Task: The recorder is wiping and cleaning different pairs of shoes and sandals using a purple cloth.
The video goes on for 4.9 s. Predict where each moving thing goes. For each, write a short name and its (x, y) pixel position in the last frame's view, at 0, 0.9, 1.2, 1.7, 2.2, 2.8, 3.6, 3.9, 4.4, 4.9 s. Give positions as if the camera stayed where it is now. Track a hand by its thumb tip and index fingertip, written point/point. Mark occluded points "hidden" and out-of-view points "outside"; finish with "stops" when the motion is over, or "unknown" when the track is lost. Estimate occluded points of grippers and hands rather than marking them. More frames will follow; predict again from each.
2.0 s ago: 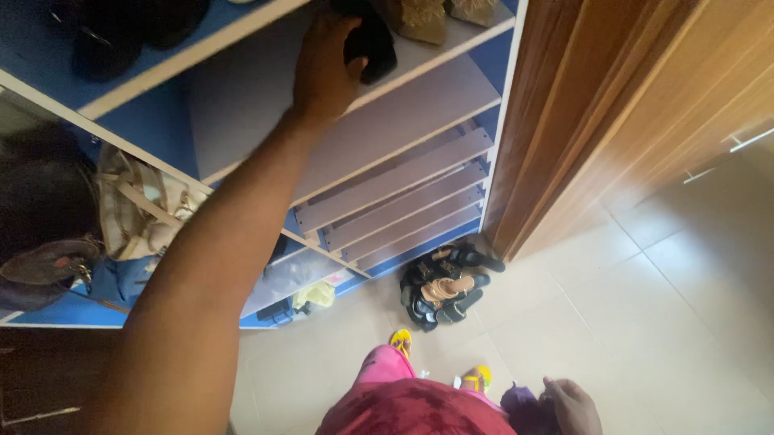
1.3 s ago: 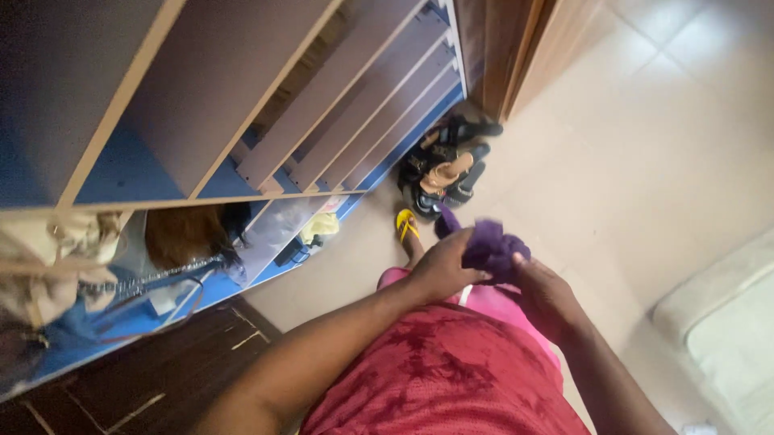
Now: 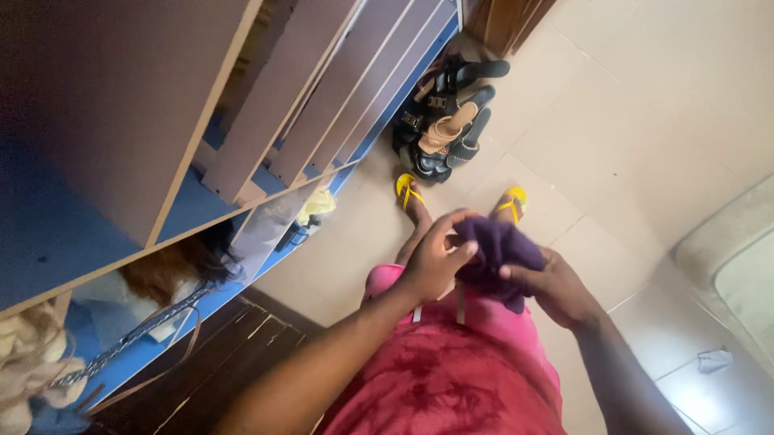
purple cloth: (498, 257) (429, 247) (408, 276) (404, 257) (455, 265) (524, 288) (599, 406) (664, 359) (626, 340) (607, 366)
black square-toe heeled mule: (473, 73) (473, 73) (473, 73) (455, 92) (517, 76) (660, 278) hidden hidden hidden hidden
left hand: (473, 251)/(477, 223) (439, 122)/(438, 117) (430, 114)/(427, 108) (420, 103)/(417, 98) (421, 126)/(425, 124) (486, 151)/(500, 112) (444, 197)/(605, 182) (393, 181)/(502, 147) (527, 245)/(549, 176) (536, 257)/(569, 215)
right hand: (502, 277)/(495, 253) (456, 237)/(434, 237) (439, 273)/(427, 273) (425, 249)/(411, 247) (464, 265)/(466, 251) (537, 274)/(551, 253) (670, 414)/(587, 341) (678, 397)/(657, 321) (613, 399)/(622, 308) outside/(596, 336)

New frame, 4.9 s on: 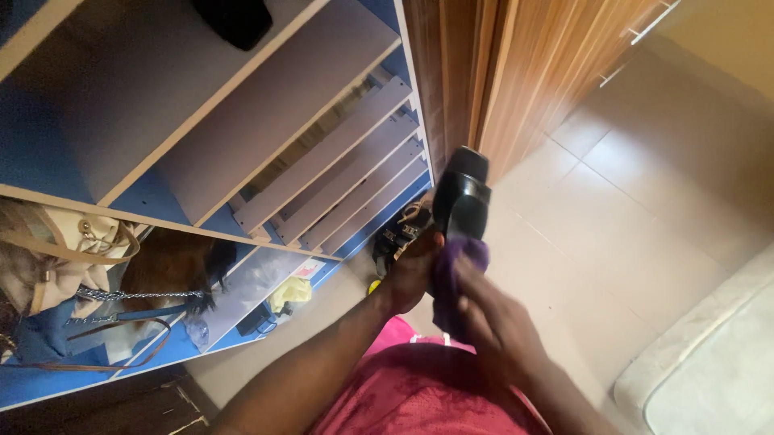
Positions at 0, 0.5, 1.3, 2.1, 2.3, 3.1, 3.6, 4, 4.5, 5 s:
purple cloth: (460, 268) (459, 261) (434, 285) (463, 258) (504, 234) (475, 268) (541, 215) (535, 284) (543, 263) (535, 265)
black square-toe heeled mule: (460, 217) (468, 220) (443, 225) (485, 216) (494, 217) (485, 248) (516, 274) (507, 292) (493, 281) (493, 275)
left hand: (437, 238)/(455, 224) (433, 239)/(455, 232) (427, 233)/(431, 209) (445, 231)/(457, 223) (461, 239)/(471, 221) (436, 246)/(452, 235) (440, 262)/(463, 251) (446, 278)/(465, 265) (445, 262)/(466, 244) (447, 255)/(473, 240)
right hand: (461, 305)/(456, 257) (462, 288)/(460, 230) (443, 304)/(431, 262) (452, 274)/(459, 235) (460, 257)/(477, 224) (475, 300)/(469, 268) (544, 253)/(539, 220) (524, 273)/(525, 248) (556, 242)/(538, 242) (543, 243)/(527, 244)

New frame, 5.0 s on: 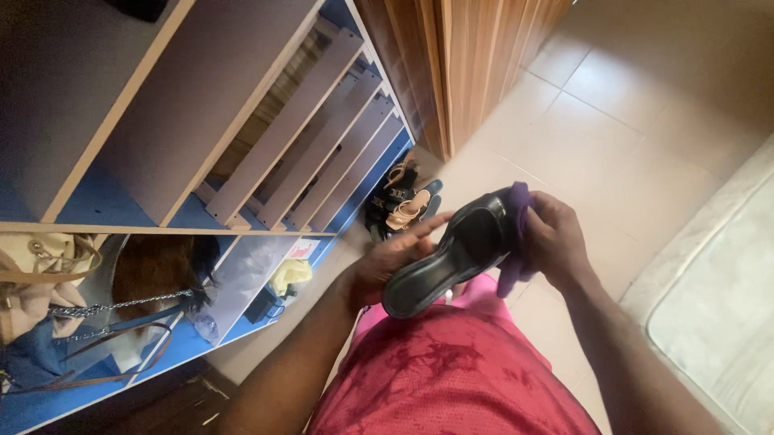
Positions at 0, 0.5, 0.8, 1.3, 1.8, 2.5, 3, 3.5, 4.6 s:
purple cloth: (518, 232) (549, 221) (524, 220) (467, 240) (463, 214) (507, 238) (504, 206) (474, 227) (479, 253)
black square-toe heeled mule: (457, 251) (459, 239) (458, 228) (457, 258) (451, 256) (470, 240) (470, 230) (445, 210) (461, 202)
left hand: (420, 236)/(449, 216) (439, 263)/(455, 211) (464, 260)/(455, 208) (465, 273)/(460, 241) (456, 279)/(461, 228) (465, 277)/(460, 209) (461, 280)/(463, 223) (443, 225)/(471, 231) (447, 207)/(467, 211)
right hand: (522, 208)/(507, 211) (588, 192)/(586, 192) (532, 199)/(538, 183) (463, 238)/(457, 219) (469, 221)/(466, 207) (513, 209)/(515, 206) (513, 190)/(510, 191) (475, 223)/(485, 220) (483, 243)/(493, 237)

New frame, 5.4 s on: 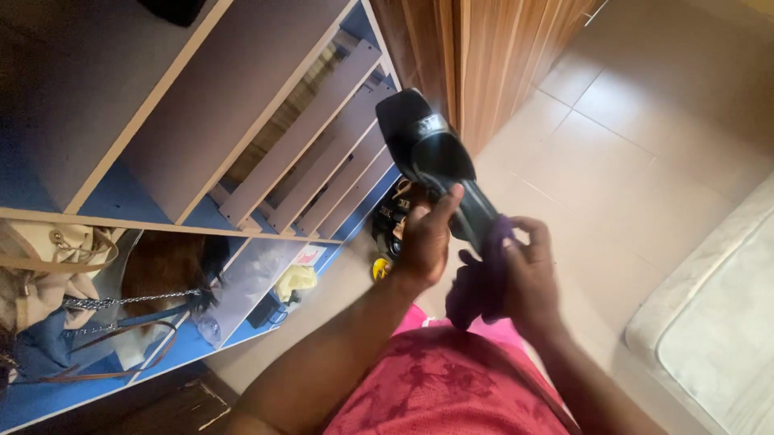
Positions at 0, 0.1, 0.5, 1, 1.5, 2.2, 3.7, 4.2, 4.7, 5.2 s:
purple cloth: (484, 280) (494, 277) (517, 287) (489, 304) (491, 284) (492, 266) (477, 256) (494, 288) (498, 254) (494, 273)
black square-toe heeled mule: (441, 169) (443, 170) (478, 234) (481, 249) (434, 226) (447, 214) (440, 201) (484, 238) (455, 226) (456, 250)
left hand: (439, 186)/(443, 174) (420, 178)/(432, 172) (484, 267)/(469, 202) (505, 295)/(479, 224) (418, 195)/(408, 187) (394, 200)/(393, 187) (393, 188)/(419, 180) (474, 278)/(446, 224) (416, 237)/(426, 220) (419, 246)/(424, 188)
right hand: (506, 245)/(509, 225) (521, 237)/(517, 219) (533, 230)/(516, 232) (508, 246)/(489, 239) (516, 254)/(497, 252) (521, 235)/(516, 237) (504, 226)/(477, 220) (510, 227)/(507, 223) (503, 225)/(490, 226) (492, 252)/(473, 256)

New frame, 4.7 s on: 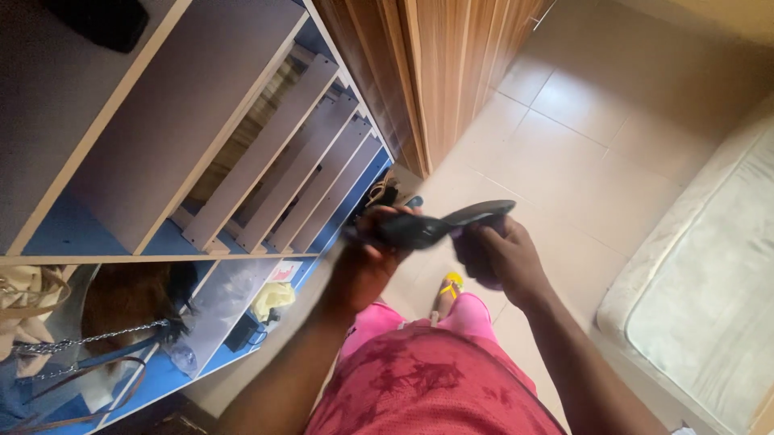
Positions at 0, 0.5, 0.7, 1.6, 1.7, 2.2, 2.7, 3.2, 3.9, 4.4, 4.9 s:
purple cloth: (478, 253) (474, 272) (477, 279) (460, 238) (460, 250) (470, 235) (437, 260) (471, 225) (409, 269) (414, 293) (391, 270)
black square-toe heeled mule: (433, 227) (436, 251) (441, 250) (401, 300) (398, 301) (402, 282) (390, 278) (356, 248) (372, 236) (356, 224) (362, 228)
left hand: (395, 241)/(404, 223) (398, 250)/(400, 192) (446, 288)/(460, 229) (442, 265)/(453, 228) (441, 264)/(453, 228) (429, 244)/(448, 245) (402, 231)/(424, 223) (324, 203)/(363, 209) (339, 204)/(377, 205) (326, 193)/(303, 178) (344, 194)/(321, 185)
right hand: (481, 224)/(469, 226) (472, 252)/(453, 256) (472, 251)/(451, 257) (455, 248)/(458, 236) (459, 246)/(459, 233) (464, 223)/(459, 219) (431, 223)/(426, 224) (444, 225)/(446, 219) (412, 250)/(412, 247) (416, 281)/(416, 277) (393, 266)/(397, 263)

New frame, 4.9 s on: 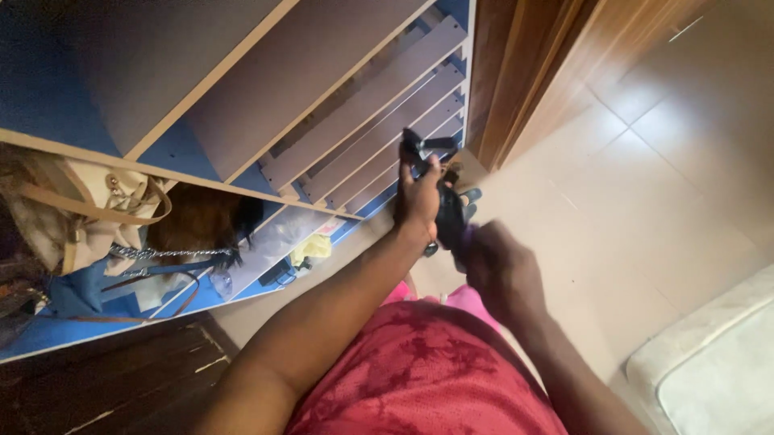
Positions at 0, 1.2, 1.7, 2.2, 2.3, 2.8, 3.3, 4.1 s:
purple cloth: (468, 248) (401, 187) (352, 90) (357, 105) (366, 121) (389, 142) (391, 155) (404, 164)
black square-toe heeled mule: (443, 197) (353, 56) outside outside outside outside outside outside
left hand: (441, 157)/(416, 141) (340, 99)/(294, 75) (324, 58)/(290, 36) outside outside outside outside outside
right hand: (472, 244)/(476, 244) (415, 123)/(405, 145) (324, 19)/(317, 46) (340, 35)/(344, 72) (348, 55)/(353, 88) (376, 89)/(375, 111) (381, 100)/(378, 122) (395, 112)/(394, 130)

